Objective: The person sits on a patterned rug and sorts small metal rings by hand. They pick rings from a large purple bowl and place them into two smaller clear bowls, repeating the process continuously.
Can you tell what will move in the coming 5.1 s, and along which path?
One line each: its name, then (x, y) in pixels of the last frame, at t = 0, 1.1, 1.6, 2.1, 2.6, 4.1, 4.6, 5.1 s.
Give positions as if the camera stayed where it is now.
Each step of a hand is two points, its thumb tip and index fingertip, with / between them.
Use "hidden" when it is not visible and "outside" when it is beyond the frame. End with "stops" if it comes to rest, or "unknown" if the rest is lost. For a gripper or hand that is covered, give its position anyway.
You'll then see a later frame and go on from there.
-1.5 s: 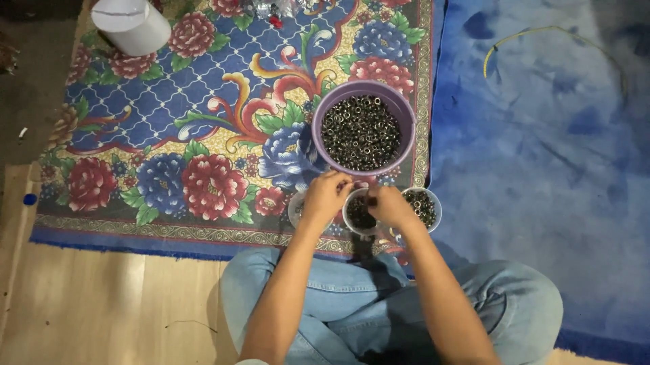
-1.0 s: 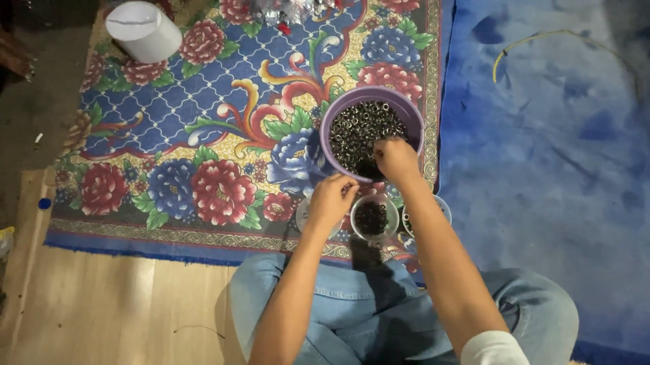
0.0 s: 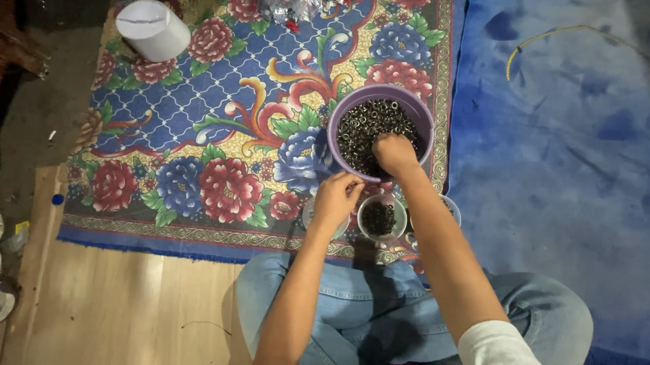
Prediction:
small metal rings: hidden (390, 186) (388, 184) (385, 182) (382, 182) (382, 169) (408, 180) (430, 197)
left hand: (363, 189)/(363, 186) (344, 202)/(345, 201) (330, 203)/(333, 204) (353, 130)/(354, 123) (350, 131)/(349, 133) (374, 169)/(372, 162) (370, 190)/(370, 181) (374, 193)/(378, 180)
right hand: (379, 152)/(380, 154) (387, 189)/(383, 185) (386, 189)/(383, 187) (383, 187)/(379, 183) (382, 186)/(379, 185) (383, 176)/(383, 166) (413, 186)/(405, 180) (433, 199)/(430, 199)

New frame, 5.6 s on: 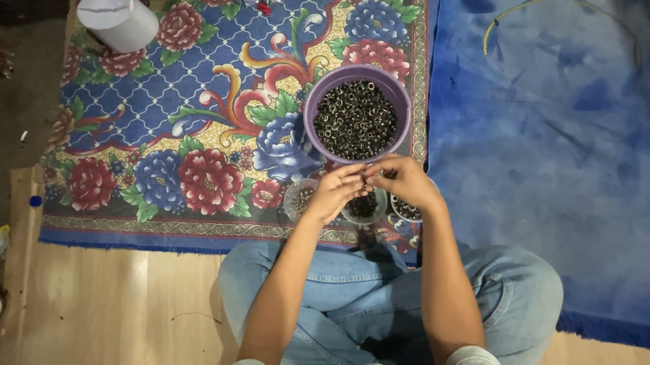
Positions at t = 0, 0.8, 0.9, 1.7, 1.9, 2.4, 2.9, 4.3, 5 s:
small metal ring: (365, 176) hidden hidden (379, 183) (412, 186) hidden hidden hidden hidden
left hand: (361, 186)/(363, 166) (363, 185)/(362, 170) (364, 185)/(362, 170) (369, 186)/(370, 166) (358, 176)/(360, 163) (339, 161)/(339, 154) (345, 186)/(342, 173) (355, 199)/(358, 197) (352, 202)/(355, 195)
right hand: (368, 182)/(365, 173) (417, 196)/(415, 195) (422, 195)/(426, 197) (382, 190)/(379, 180) (410, 193)/(407, 189) (393, 170)/(393, 168) (361, 138)/(360, 135) (359, 195)/(360, 193) (371, 197)/(368, 188)

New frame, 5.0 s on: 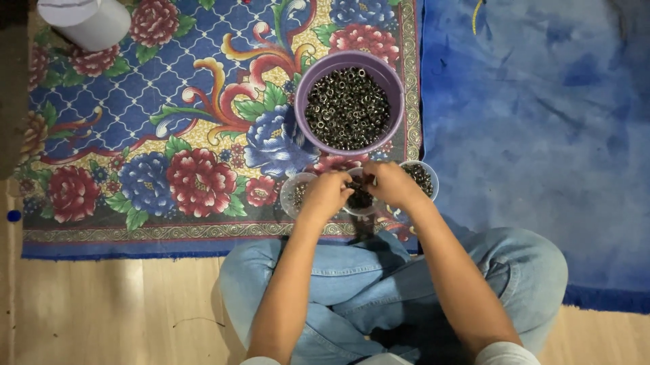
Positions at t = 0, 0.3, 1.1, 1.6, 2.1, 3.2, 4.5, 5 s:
small metal rings: hidden hidden hidden (349, 160) (357, 176) (363, 176) (408, 177) (368, 188)
left hand: (351, 194)/(352, 186) (348, 189)/(348, 180) (341, 176)/(339, 168) (341, 178)/(342, 169) (351, 185)/(357, 171) (352, 194)/(353, 185) (364, 198)/(361, 194) (371, 204)/(366, 197)
right hand: (369, 187)/(365, 178) (358, 158)/(360, 152) (353, 128)/(348, 128) (355, 159)/(354, 161) (360, 181)/(354, 179) (366, 177)/(364, 169) (406, 179)/(409, 174) (372, 195)/(371, 191)

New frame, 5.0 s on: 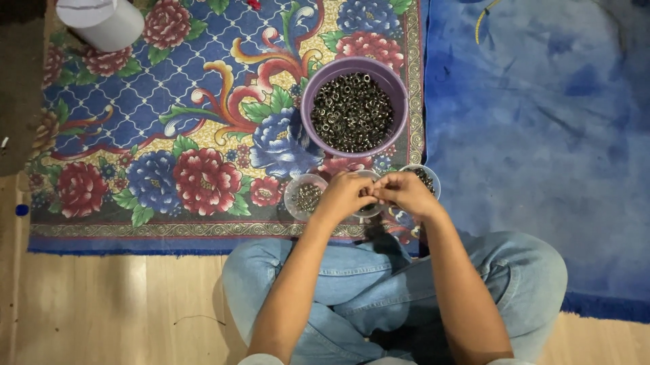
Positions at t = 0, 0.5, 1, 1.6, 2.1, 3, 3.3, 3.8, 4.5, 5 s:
small metal rings: hidden hidden hidden hidden hidden hidden hidden (381, 151) (370, 163) (370, 163)
left hand: (374, 204)/(369, 197) (368, 198)/(364, 189) (366, 194)/(365, 187) (365, 192)/(366, 184) (367, 192)/(365, 184) (363, 190)/(362, 182) (364, 188)/(363, 180) (365, 185)/(364, 178) (367, 171)/(367, 162) (370, 169)/(367, 161)
right hand: (376, 195)/(375, 191) (425, 187)/(419, 183) (369, 119)/(366, 120) (369, 121)/(371, 122) (421, 168)/(420, 165) (367, 133)/(363, 133) (369, 135)/(368, 137) (382, 159)/(380, 152) (376, 169)/(371, 162) (372, 165)/(370, 156)

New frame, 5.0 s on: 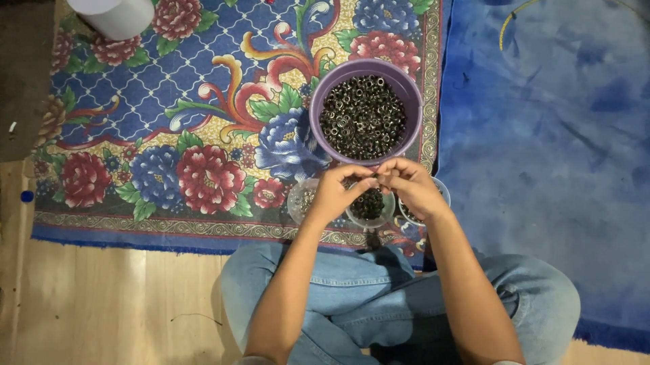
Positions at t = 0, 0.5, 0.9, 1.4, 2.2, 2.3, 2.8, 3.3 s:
small metal rings: (377, 177) (374, 175) (374, 176) (375, 180) (398, 180) hidden hidden hidden
right hand: (379, 180)/(378, 170) (378, 176)/(377, 170) (383, 177)/(374, 170) (379, 179)/(378, 177) (406, 182)/(395, 177) (397, 181)/(384, 177) (378, 176)/(365, 166) (373, 185)/(357, 173)

